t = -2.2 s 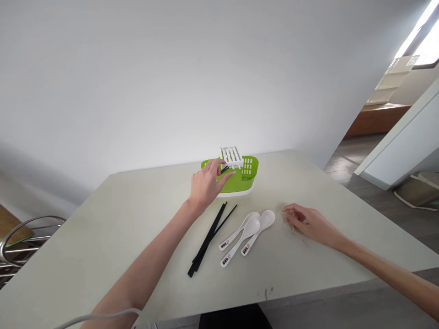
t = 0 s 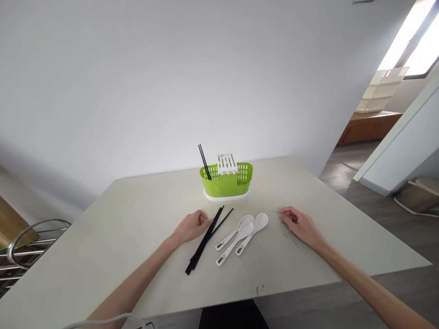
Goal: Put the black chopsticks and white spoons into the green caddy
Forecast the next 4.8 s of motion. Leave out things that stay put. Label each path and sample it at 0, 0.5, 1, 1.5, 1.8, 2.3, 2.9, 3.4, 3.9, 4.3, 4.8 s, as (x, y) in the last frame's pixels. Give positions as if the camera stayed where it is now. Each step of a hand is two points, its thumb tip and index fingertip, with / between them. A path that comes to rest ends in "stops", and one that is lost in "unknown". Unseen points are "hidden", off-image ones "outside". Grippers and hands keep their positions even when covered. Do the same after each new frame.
pair of black chopsticks: (205, 239) (205, 239) (199, 240) (192, 237) (185, 227) (180, 198) (177, 150) (187, 186) (199, 201) (199, 203) (183, 172)
left hand: (211, 220)/(205, 221) (211, 222)/(206, 224) (207, 227)/(203, 225) (199, 224)/(201, 221) (190, 217)/(190, 219) (183, 187)/(181, 189) (177, 145)/(174, 146) (181, 175)/(180, 178) (196, 195)/(195, 198) (196, 197)/(197, 201) (172, 166)/(175, 170)
right hand: (282, 215)/(279, 214) (283, 215)/(279, 214) (283, 216)/(279, 214) (284, 217)/(280, 215) (285, 219)/(281, 217) (285, 221)/(281, 219) (284, 219)/(281, 219) (257, 221)/(251, 219) (226, 211)/(224, 224) (225, 213)/(228, 227) (266, 212)/(258, 211)

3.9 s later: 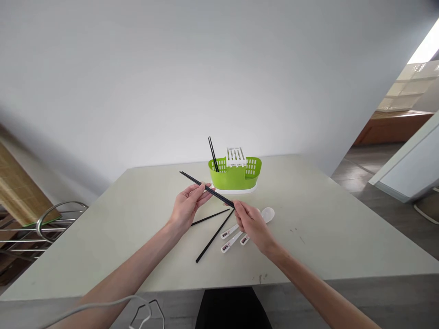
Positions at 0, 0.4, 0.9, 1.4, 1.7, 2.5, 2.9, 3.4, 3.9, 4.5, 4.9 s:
pair of black chopsticks: (208, 189) (207, 192) (193, 161) (200, 149) (207, 154) (211, 157) stops
pair of black chopsticks: (212, 228) (212, 228) (212, 228) (212, 228) (212, 228) (212, 228) (213, 232) (192, 206) (192, 179) (211, 195) (199, 201)
left hand: (205, 184)/(204, 186) (205, 186)/(205, 190) (183, 155)/(185, 158) (201, 143)/(197, 147) (211, 151)/(206, 153) (206, 160)/(202, 165) (222, 224)/(219, 214) (186, 209)/(189, 214) (197, 180)/(191, 181) (203, 188)/(203, 188) (190, 195)/(193, 195)
right hand: (233, 200)/(231, 213) (232, 202)/(234, 216) (273, 204)/(265, 203) (306, 227)/(301, 228) (307, 227)/(302, 226) (307, 227)/(301, 226) (306, 227)/(302, 226) (307, 228)/(302, 227) (288, 229)/(284, 230) (244, 208)/(229, 212) (229, 214)/(220, 212)

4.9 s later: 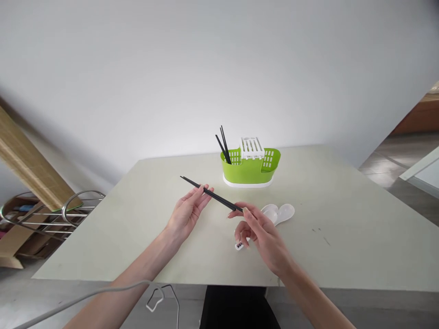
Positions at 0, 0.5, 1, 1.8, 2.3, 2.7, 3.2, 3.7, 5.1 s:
pair of black chopsticks: (213, 195) (227, 191) (221, 189) (226, 180) (201, 134) (219, 141) stops
left hand: (202, 187)/(205, 187) (218, 185)/(221, 184) (218, 184)/(215, 184) (215, 168)/(212, 173) (199, 129)/(196, 133) (221, 142)/(217, 145) (225, 149)/(218, 150) (213, 149)/(211, 155) (275, 200)/(270, 201)
right hand: (246, 210)/(235, 207) (256, 207)/(244, 205) (251, 202)/(241, 216) (265, 209)/(261, 223) (322, 217)/(314, 225) (317, 219)/(311, 229) (317, 219)/(311, 228) (316, 220)/(312, 230) (318, 219)/(313, 226)

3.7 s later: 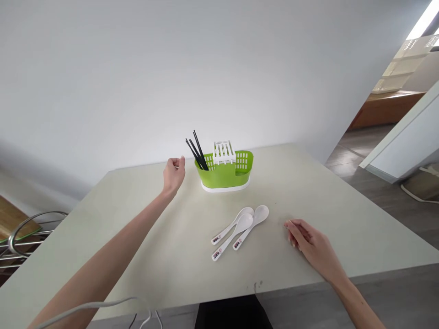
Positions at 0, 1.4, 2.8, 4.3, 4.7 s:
white spoon: (231, 226) (230, 225) (186, 158) (199, 165) (200, 161)
left hand: (186, 159)/(185, 165) (251, 206)/(248, 206) (186, 158)/(186, 155) (179, 174)/(178, 172) (202, 159)/(204, 156)

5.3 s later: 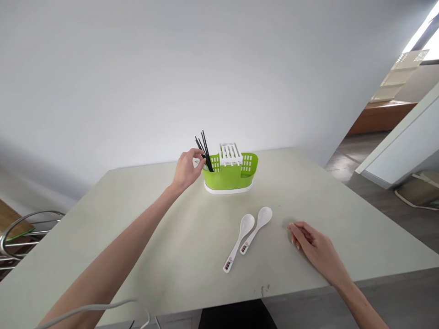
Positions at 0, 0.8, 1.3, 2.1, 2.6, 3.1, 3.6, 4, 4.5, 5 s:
white spoon: (256, 230) (256, 230) (258, 232) (246, 160) (208, 164) (203, 165) (202, 161) (201, 164) (203, 164) (205, 162)
left hand: (205, 160)/(204, 155) (194, 170)/(192, 169) (179, 203)/(179, 204) (180, 207)/(181, 206) (181, 208)/(183, 208) stops
right hand: (291, 227)/(291, 237) (292, 225)/(291, 234) (267, 213)/(270, 217) (262, 144)/(267, 152) (208, 157)/(210, 160) (204, 165)/(201, 165) (209, 163)/(206, 162) (200, 165)/(197, 163) (202, 164)/(200, 158) (244, 221)/(243, 215)

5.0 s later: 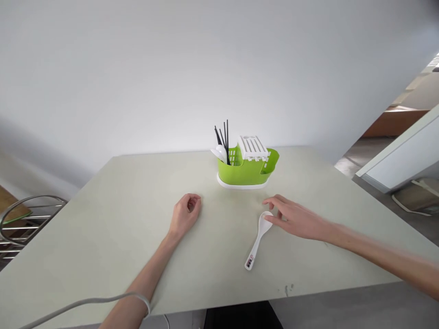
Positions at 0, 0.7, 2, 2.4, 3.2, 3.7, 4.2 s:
white spoon: (259, 239) (252, 155) (231, 165) stops
right hand: (266, 216)/(262, 210) (276, 138)/(268, 141) (234, 165)/(234, 165) (276, 196)/(270, 195) (281, 194)/(278, 195) stops

